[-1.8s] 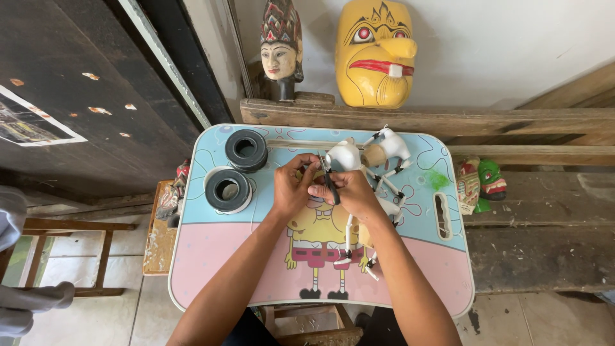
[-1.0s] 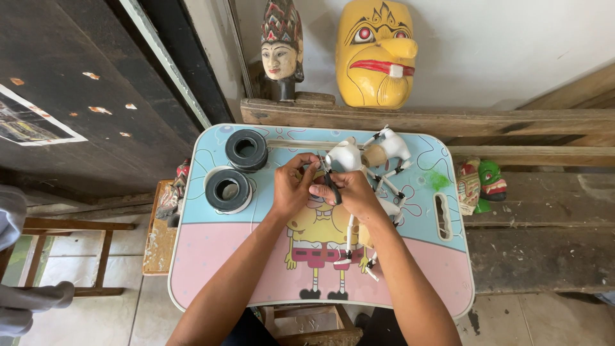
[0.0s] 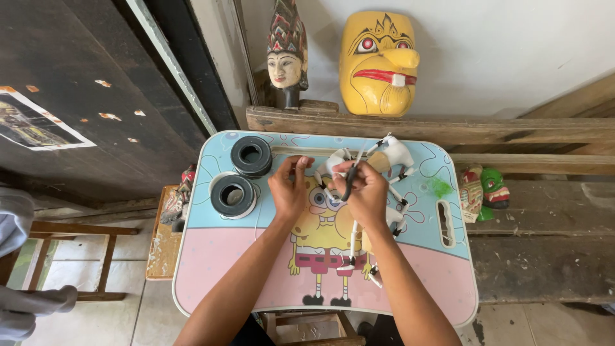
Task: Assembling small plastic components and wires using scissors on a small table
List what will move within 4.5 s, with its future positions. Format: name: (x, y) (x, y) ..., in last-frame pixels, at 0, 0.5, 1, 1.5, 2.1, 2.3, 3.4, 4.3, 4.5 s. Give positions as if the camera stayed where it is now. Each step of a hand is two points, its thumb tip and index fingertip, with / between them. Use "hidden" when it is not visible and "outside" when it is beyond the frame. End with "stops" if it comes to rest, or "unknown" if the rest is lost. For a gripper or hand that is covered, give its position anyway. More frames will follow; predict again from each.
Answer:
black-handled scissors: (352, 175) (364, 174) (377, 170) (364, 174) (361, 177) (360, 179) (360, 177) (352, 189) (349, 195)
white wooden puppet torso with jointed arms: (338, 165) (342, 170) (325, 179) (325, 181) (323, 185) (323, 186) (322, 193) (318, 193) (317, 192)
left hand: (302, 158)/(308, 160) (312, 168)/(318, 153) (333, 182)/(328, 165) (329, 179)/(333, 164) (335, 178)/(338, 173) (336, 178)/(339, 172) (335, 177)/(341, 177) (330, 172)/(333, 173) (328, 171)/(332, 174)
right hand: (331, 178)/(336, 168) (355, 177)/(359, 169) (364, 176)/(371, 170) (348, 181)/(356, 175) (342, 179)/(352, 175) (344, 179)/(353, 174) (346, 176)/(356, 176) (341, 203)/(349, 193) (343, 210)/(355, 205)

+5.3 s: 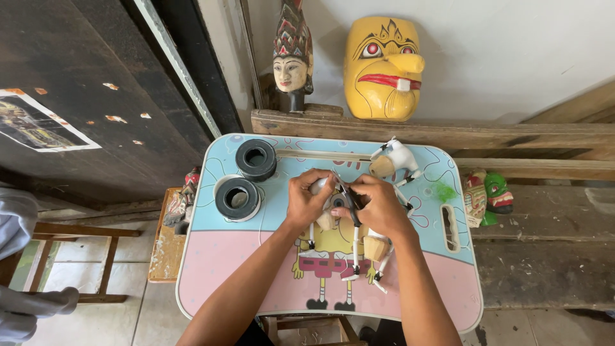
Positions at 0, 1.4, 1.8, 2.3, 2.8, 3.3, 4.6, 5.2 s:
black-handled scissors: (349, 200) (354, 201) (357, 198) (355, 202) (364, 197) (356, 202) stops
right hand: (335, 213)/(341, 189) (342, 215)/(348, 198) (349, 214)/(351, 198) (345, 215)/(345, 197) (356, 210)/(352, 195) (347, 215)/(346, 196) (345, 213)/(360, 217) (349, 216)/(350, 209)

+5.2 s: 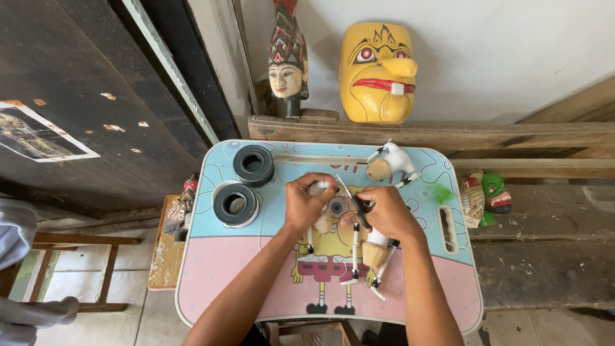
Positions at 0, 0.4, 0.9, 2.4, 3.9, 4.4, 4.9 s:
black-handled scissors: (356, 203) (360, 191) (357, 190) (378, 181) (390, 176) (400, 177) (412, 174)
white wooden puppet torso with jointed arms: (320, 201) (320, 202) (326, 198) (302, 182) (302, 189) stops
left hand: (337, 184)/(334, 183) (334, 181)/(335, 179) (318, 191)/(326, 167) (335, 198)/(353, 184) (355, 229)/(361, 211) (370, 243)/(370, 218) (376, 254)/(385, 234)
right hand: (347, 219)/(349, 212) (347, 199)/(349, 183) (345, 198)/(347, 188) (370, 193)/(368, 176) (379, 181)/(381, 165) (384, 170)/(395, 162) (396, 168)/(408, 160)

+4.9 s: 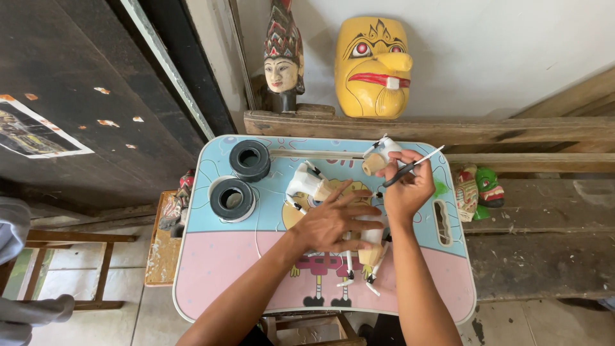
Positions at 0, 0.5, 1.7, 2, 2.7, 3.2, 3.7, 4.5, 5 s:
black-handled scissors: (407, 168) (412, 168) (368, 180) (351, 187) (362, 184) (362, 184) (365, 189) (358, 185) (383, 175)
white wooden puppet torso with jointed arms: (371, 235) (349, 218) (335, 200) (333, 198) (345, 191) (346, 192) (349, 196) (337, 192) (327, 185)
left hand: (372, 248)/(381, 228) (350, 234)/(361, 204) (336, 194)/(342, 179) (315, 181)/(332, 165) (311, 176)/(320, 166) (312, 180)/(327, 162) (316, 183)/(319, 184) (323, 185)/(328, 173) (334, 204)/(350, 189)
right hand: (392, 162)/(403, 154) (397, 162)/(409, 153) (357, 185)/(359, 169) (336, 199)/(340, 177) (347, 191)/(352, 174) (348, 194)/(353, 176) (356, 201)/(360, 181) (344, 190)/(349, 175) (373, 179)/(373, 170)

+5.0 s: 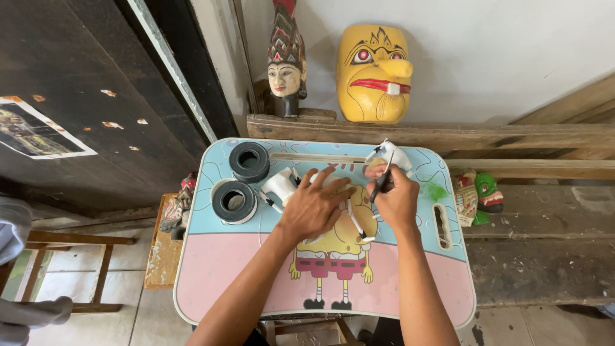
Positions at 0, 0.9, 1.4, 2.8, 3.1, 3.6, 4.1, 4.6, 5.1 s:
black-handled scissors: (383, 179) (385, 178) (372, 188) (397, 176) (363, 190) (378, 187) (376, 185) (358, 207) (356, 207)
white wooden puppet torso with jointed arms: (329, 187) (317, 178) (306, 175) (300, 169) stops
white wooden puppet torso with jointed arms: (390, 161) (387, 161) (371, 174) (356, 195) (350, 191) (358, 184) (355, 182) (349, 193) (354, 192)
left hand: (335, 207)/(351, 192) (332, 217)/(333, 212) (330, 209)/(330, 202) (361, 227)/(354, 177) (330, 197)/(337, 167) (328, 183)/(333, 176) (333, 182)/(328, 182) stops
right hand: (374, 183)/(374, 174) (368, 183)/(382, 170) (361, 198)/(363, 182) (378, 181)/(387, 173) (360, 201)/(363, 178) (360, 200)/(372, 183) (360, 194)/(375, 176) (342, 216)/(337, 213) (338, 218)/(337, 216)

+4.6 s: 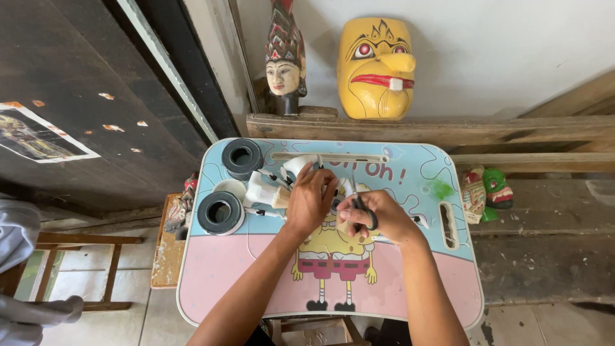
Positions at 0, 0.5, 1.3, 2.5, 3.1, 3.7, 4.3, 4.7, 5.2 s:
black-handled scissors: (361, 207) (358, 207) (352, 214) (355, 206) (356, 206) (383, 186) (399, 181) (393, 181) (397, 178)
left hand: (335, 181)/(332, 180) (337, 184)/(335, 182) (337, 181)/(336, 180) (337, 182)/(336, 183) (337, 182)/(336, 184) (331, 179)/(331, 182) (340, 183)/(337, 180) (344, 187)/(341, 181) (350, 192)/(343, 183)
right hand: (344, 216)/(340, 213) (340, 218)/(340, 216) (331, 215)/(338, 228) (335, 222)/(338, 213) (337, 220)/(339, 213) (359, 190)/(362, 181) (385, 188)/(388, 182) (378, 191)/(383, 185) (383, 181)/(388, 175)

